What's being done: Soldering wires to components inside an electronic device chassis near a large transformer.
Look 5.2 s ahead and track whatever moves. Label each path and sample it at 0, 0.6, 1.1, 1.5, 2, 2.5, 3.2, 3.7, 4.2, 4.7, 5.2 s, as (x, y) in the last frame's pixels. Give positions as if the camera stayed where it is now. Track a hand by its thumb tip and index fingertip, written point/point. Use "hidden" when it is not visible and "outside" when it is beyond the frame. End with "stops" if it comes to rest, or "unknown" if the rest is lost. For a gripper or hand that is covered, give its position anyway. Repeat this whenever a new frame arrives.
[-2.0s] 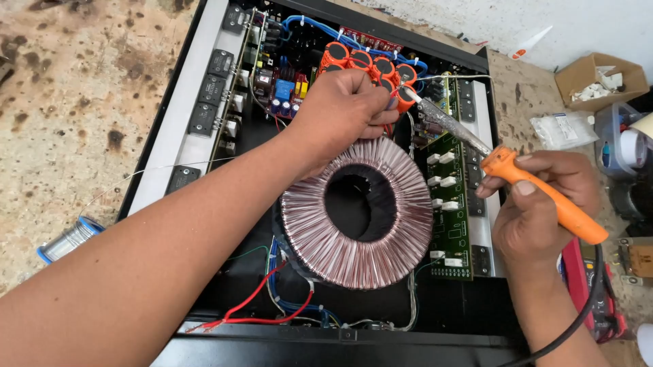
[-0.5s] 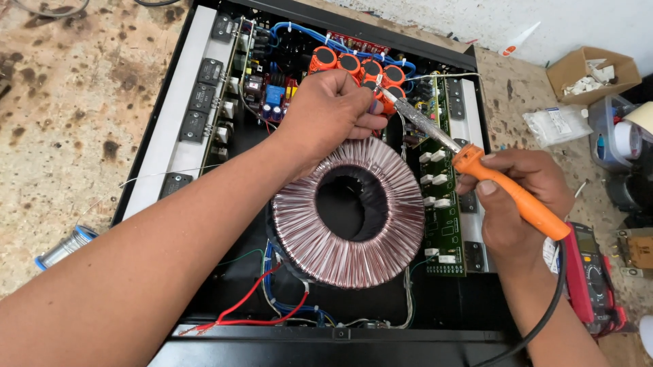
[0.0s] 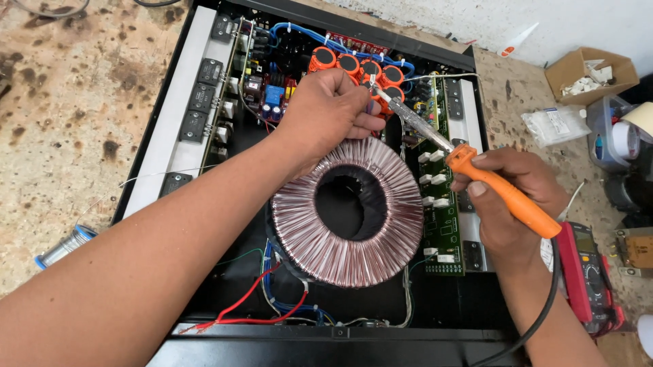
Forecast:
orange-handled soldering iron: (461, 159) (455, 161) (456, 162) (455, 161) (456, 162) (456, 161) (473, 159) (462, 160) (466, 160) (472, 164) (491, 139)
left hand: (369, 90)/(356, 102) (367, 93)/(358, 102) (367, 97)/(361, 102) (366, 97)/(361, 104) (367, 92)/(361, 102) (372, 106)/(369, 107) (368, 103)/(359, 97) (371, 104)/(359, 97) (368, 107)/(361, 100) stops
right hand: (475, 180)/(480, 161) (466, 185)/(471, 167) (466, 186)/(471, 167) (466, 186)/(470, 168) (468, 185)/(471, 165) (469, 186)/(471, 165) (489, 185)/(492, 166) (478, 185)/(480, 164) (485, 178)/(486, 159) (493, 184)/(493, 164) (484, 169)/(486, 152)

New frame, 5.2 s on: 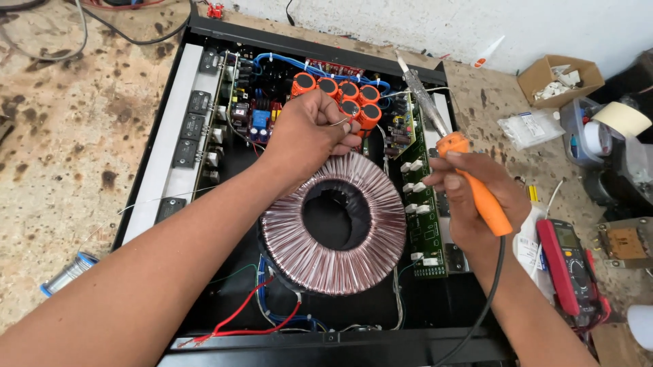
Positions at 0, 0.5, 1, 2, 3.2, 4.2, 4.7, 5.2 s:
orange-handled soldering iron: (453, 148) (403, 88) (382, 83) (377, 83) (389, 79) (366, 84) (367, 85) (369, 90)
blue spool of solder: (67, 275) (67, 275) (67, 275) (67, 275) (44, 260) (13, 238) (26, 246) (26, 246)
strand of solder wire: (186, 194) (195, 192) (195, 191) (195, 193) (172, 136) (174, 142) (189, 144) (201, 142)
thin purple wire: hidden (350, 121) (346, 120) (345, 120) hidden (310, 137) hidden hidden
left hand: (347, 127)/(340, 122) (348, 126)/(342, 122) (345, 121)/(338, 120) (343, 116)/(336, 112) (281, 132)/(270, 142) (293, 128)/(314, 128) (327, 134)/(330, 130) (330, 141)/(342, 130)
right hand: (450, 176)/(450, 159) (377, 130)/(391, 96) (353, 132)/(374, 92) (347, 136)/(365, 93) (359, 134)/(379, 89) (347, 136)/(360, 96) (348, 134)/(359, 95) (332, 147)/(360, 113)

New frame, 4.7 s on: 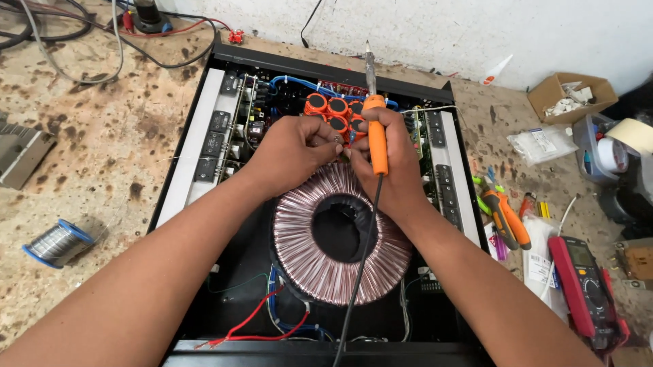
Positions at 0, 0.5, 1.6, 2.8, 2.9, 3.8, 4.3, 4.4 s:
orange-handled soldering iron: (374, 105) (375, 111) (401, 93) (429, 94) (447, 101) (462, 175) (456, 172) (455, 171)
strand of solder wire: (209, 158) (220, 157) (217, 171) (213, 185) (214, 185) (209, 188) stops
thin red wire: (345, 153) hidden (358, 139) hidden hidden hidden hidden hidden
left hand: (336, 150)/(339, 146) (339, 156)/(350, 146) (353, 146)/(356, 135) (357, 135)/(352, 145) (353, 134)/(349, 142) (353, 136)/(354, 151) stops
right hand: (356, 150)/(367, 115) (340, 163)/(366, 132) (361, 142)/(392, 110) (427, 123)/(431, 104) (467, 127)/(462, 107) (492, 192)/(477, 180) (483, 190)/(471, 176) (482, 192)/(471, 176)

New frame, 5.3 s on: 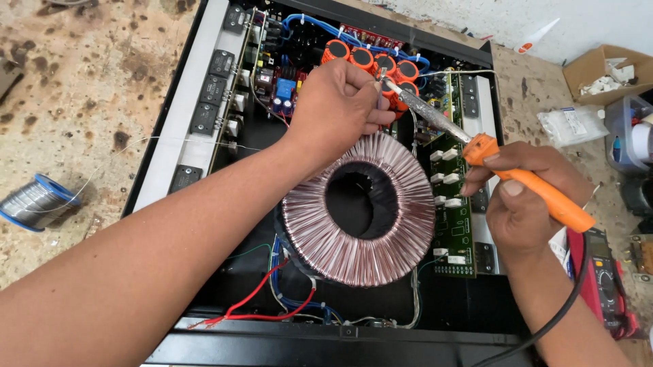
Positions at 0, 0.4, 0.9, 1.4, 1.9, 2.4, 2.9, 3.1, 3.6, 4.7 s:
left hand: (377, 84)/(382, 105) (369, 88)/(377, 86) (363, 90)/(369, 76) (369, 79)/(375, 85) (362, 91)/(368, 78) (363, 86)/(357, 51) (362, 89)/(349, 45) (361, 91)/(344, 46) (368, 94)/(348, 44) (375, 92)/(355, 50)
right hand: (506, 178)/(490, 159) (488, 185)/(480, 167) (487, 185)/(477, 165) (487, 183)/(476, 165) (488, 184)/(477, 166) (487, 187)/(478, 168) stops

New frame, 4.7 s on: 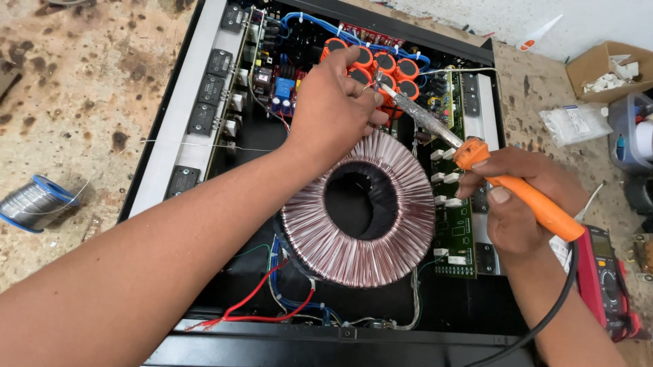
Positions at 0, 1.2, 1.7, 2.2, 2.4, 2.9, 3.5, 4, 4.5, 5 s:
orange-handled soldering iron: (471, 155) (431, 29) (456, 19) (466, 20) (469, 19) (500, 22) (534, 137) (498, 65) (442, 49) (502, 37)
strand of solder wire: (206, 145) (210, 146) (213, 147) (219, 119) (220, 128) (216, 130) stops
thin red wire: (386, 108) (388, 107) (387, 112) (386, 116) (404, 104) (394, 109) (394, 107) (396, 109) (393, 109) (391, 114)
left hand: (374, 92)/(355, 49) (382, 90)/(370, 48) (383, 103)/(387, 60) (371, 82)/(380, 78) (395, 98)/(396, 108) (385, 94)/(386, 102) (387, 91)/(382, 106) (389, 94)/(387, 104) (394, 105)/(391, 114) (380, 100)/(377, 115)
right hand: (493, 191)/(482, 168) (398, 85)/(417, 50) (415, 79)/(445, 43) (421, 77)/(455, 41) (422, 74)/(459, 39) (503, 63)/(505, 34) (582, 153)/(556, 142) (453, 118)/(496, 90) (402, 103)/(434, 78) (449, 92)/(494, 70)

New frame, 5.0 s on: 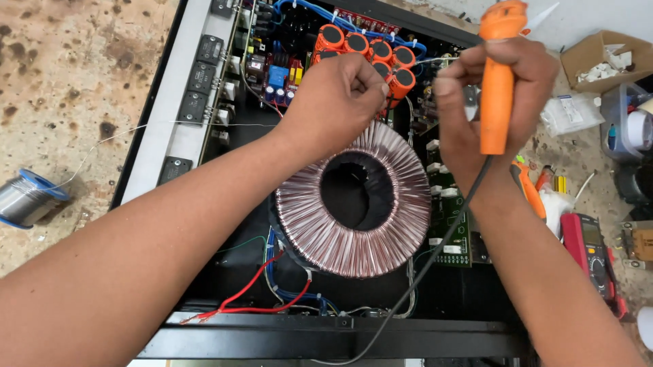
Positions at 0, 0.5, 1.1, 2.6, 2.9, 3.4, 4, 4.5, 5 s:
orange-handled soldering iron: (504, 21) (530, 142) (505, 139) (483, 145) (479, 146) (475, 148) (472, 149) (469, 146) (466, 144)
left hand: (378, 88)/(375, 103) (379, 94)/(359, 102) (378, 98)/(361, 110) (375, 98)/(359, 103) (375, 94)/(362, 102) (377, 98)/(361, 104) (376, 97)/(361, 104) (377, 94)/(364, 108) (370, 89)/(361, 75)
right hand: (448, 78)/(495, 55) (567, 167)/(540, 153) (536, 163)/(518, 146) (504, 171)/(491, 156) (498, 175)/(489, 158) (494, 177)/(484, 160) (488, 181)/(479, 166) (489, 178)/(476, 162) (487, 176)/(473, 160)

